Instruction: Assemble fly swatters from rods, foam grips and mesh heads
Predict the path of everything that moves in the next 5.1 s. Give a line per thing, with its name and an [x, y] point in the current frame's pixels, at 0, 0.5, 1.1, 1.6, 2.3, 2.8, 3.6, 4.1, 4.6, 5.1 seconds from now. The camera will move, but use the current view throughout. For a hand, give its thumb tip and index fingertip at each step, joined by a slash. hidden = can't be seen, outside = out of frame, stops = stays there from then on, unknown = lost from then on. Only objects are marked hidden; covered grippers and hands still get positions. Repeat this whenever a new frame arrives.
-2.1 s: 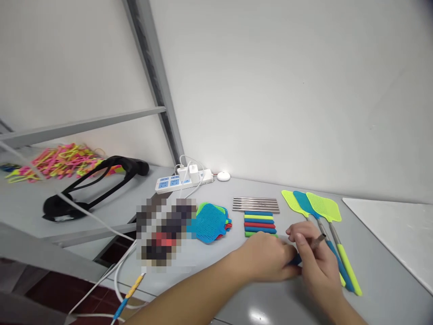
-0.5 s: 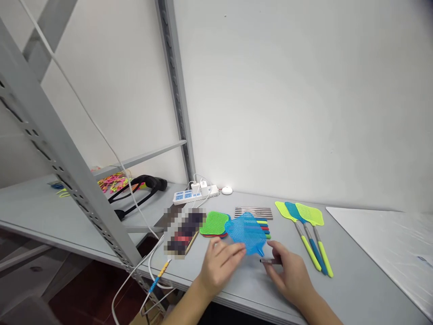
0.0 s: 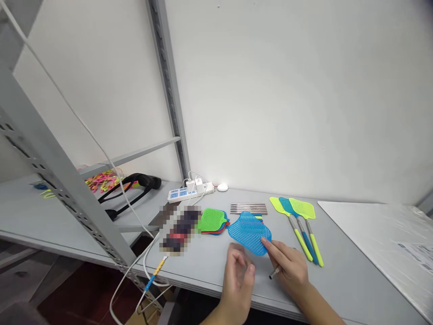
blue mesh swatter head: [250, 233] [237, 217] [217, 235] [224, 232] [223, 236] [221, 236] [227, 235] [238, 226] [224, 232] [223, 235]
telescopic rod with blue grip: [277, 270] [271, 265] [254, 247] [255, 248] [256, 251] [260, 252] [267, 256] [276, 254] [266, 253] [269, 258]
left hand: [247, 262]/[249, 262] [246, 223]/[254, 221] [232, 239]/[233, 234] [239, 237]/[240, 233] [243, 242]/[244, 236] [242, 244]/[243, 239] [248, 244]/[251, 240] [257, 238]/[262, 238] [242, 239]/[245, 233] [237, 236]/[255, 237]
right hand: [271, 252]/[262, 241] [260, 260]/[261, 233] [258, 253]/[253, 248] [261, 252]/[254, 246] [259, 253]/[255, 250] [259, 255]/[259, 247] [274, 264]/[266, 257] [276, 257]/[273, 266] [275, 259]/[271, 261] [275, 263]/[273, 269]

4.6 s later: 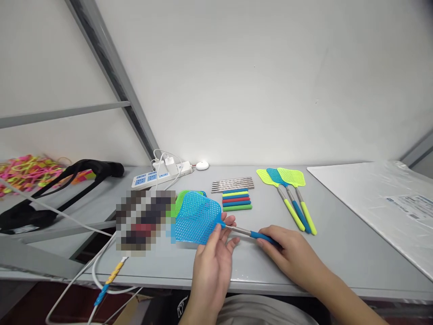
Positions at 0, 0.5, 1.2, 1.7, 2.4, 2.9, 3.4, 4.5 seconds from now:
blue mesh swatter head: [197, 218] [194, 224] [197, 223] [208, 232] [205, 233] [145, 237] [161, 241] [131, 241]
telescopic rod with blue grip: [252, 234] [254, 239] [257, 240] [254, 246] [254, 247] [255, 243] [248, 246] [241, 244]
left hand: [220, 223]/[224, 215] [212, 222]/[236, 219] [223, 224]/[240, 224] [241, 236]/[254, 236] [240, 242]/[247, 242] [187, 235]/[194, 233] [187, 237]/[205, 227] [196, 233]/[211, 243]
right hand: [262, 240]/[258, 241] [261, 245]/[260, 251] [263, 242]/[260, 250] [259, 249]/[257, 255] [256, 248]/[264, 267] [271, 247]/[271, 254] [258, 254]/[252, 241] [249, 246]/[260, 256]

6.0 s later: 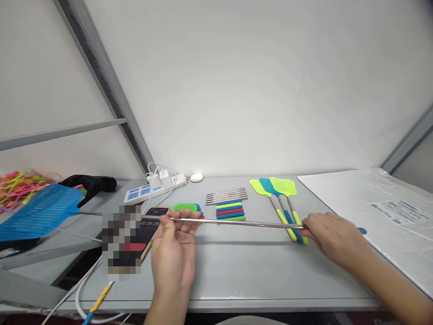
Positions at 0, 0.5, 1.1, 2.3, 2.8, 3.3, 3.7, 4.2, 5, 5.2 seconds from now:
blue mesh swatter head: [37, 211] [65, 198] hidden [100, 196] [103, 212] [118, 226] [149, 236] [158, 250] [149, 245] [138, 237]
telescopic rod with blue grip: [260, 224] [263, 224] [259, 222] [271, 231] [258, 230] [256, 234] [262, 241] [253, 254] [242, 258] [244, 244]
left hand: [168, 212]/[181, 215] [160, 207]/[169, 211] [196, 213]/[205, 214] [243, 220]/[252, 221] [175, 213]/[197, 207] [151, 224]/[168, 221] [176, 224]/[193, 214] [179, 237]/[194, 221] [179, 232]/[195, 220] [160, 224]/[176, 207]
right hand: [300, 229]/[310, 235] [305, 232]/[314, 237] [297, 226]/[299, 224] [302, 233]/[297, 230] [301, 236]/[296, 230] [297, 240]/[292, 233] [295, 245]/[289, 237] [278, 254]/[268, 243] [251, 260]/[261, 283] [256, 250]/[262, 256]

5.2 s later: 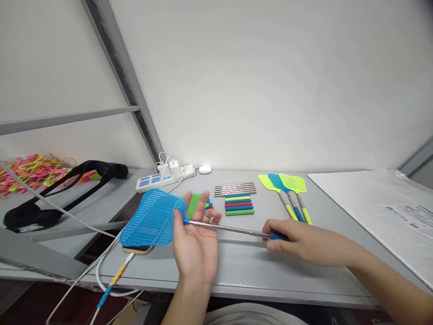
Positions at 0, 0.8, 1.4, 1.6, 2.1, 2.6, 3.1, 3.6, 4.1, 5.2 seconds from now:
blue mesh swatter head: [154, 219] [197, 203] [201, 197] [194, 203] [233, 170] [275, 175] [282, 168] [288, 178] stops
telescopic rod with blue grip: [256, 234] [253, 249] [255, 227] [248, 240] [266, 212] [299, 203] [306, 197] [309, 201] [305, 205] [300, 204]
left hand: [174, 209]/[189, 194] [212, 206]/[229, 196] [215, 220]/[211, 207] [191, 213]/[212, 208] [238, 223]/[247, 221] [237, 246]/[239, 232] [235, 246]/[238, 232] stops
right hand: [268, 240]/[272, 247] [257, 244]/[268, 271] [258, 235]/[252, 233] [255, 243]/[248, 254] [273, 223]/[267, 215] [306, 208]/[302, 204] [313, 203]/[309, 199] [316, 206]/[313, 202] [311, 212]/[305, 207] [307, 211]/[302, 209]

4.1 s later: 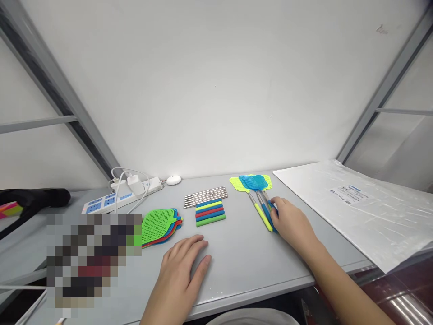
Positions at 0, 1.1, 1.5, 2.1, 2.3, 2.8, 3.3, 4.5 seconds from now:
green foam grip: [210, 220] [210, 220] [210, 220] [205, 233] [205, 235] [208, 249] [213, 248] [212, 254]
telescopic metal rod: hidden hidden hidden hidden [198, 195] [250, 202] [247, 213] [236, 239]
left hand: [206, 259]/[209, 245] [205, 259]/[209, 246] [205, 255]/[208, 240] [204, 250]/[205, 236] [207, 252]/[206, 232] [208, 256]/[215, 240] [216, 255]/[220, 244] [214, 256]/[220, 251]
right hand: [275, 209]/[271, 205] [272, 208]/[269, 207] [267, 205]/[264, 208] unknown

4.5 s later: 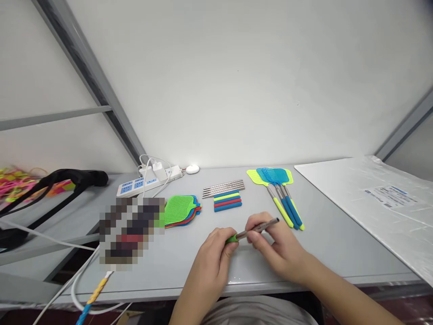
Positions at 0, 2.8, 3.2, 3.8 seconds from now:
green foam grip: [232, 239] hidden hidden [250, 217]
telescopic metal rod: [257, 228] [241, 201] [240, 203] [238, 207]
left hand: [233, 242]/[238, 238] [240, 200]/[242, 213] [211, 209]/[212, 190] [172, 227]/[181, 218]

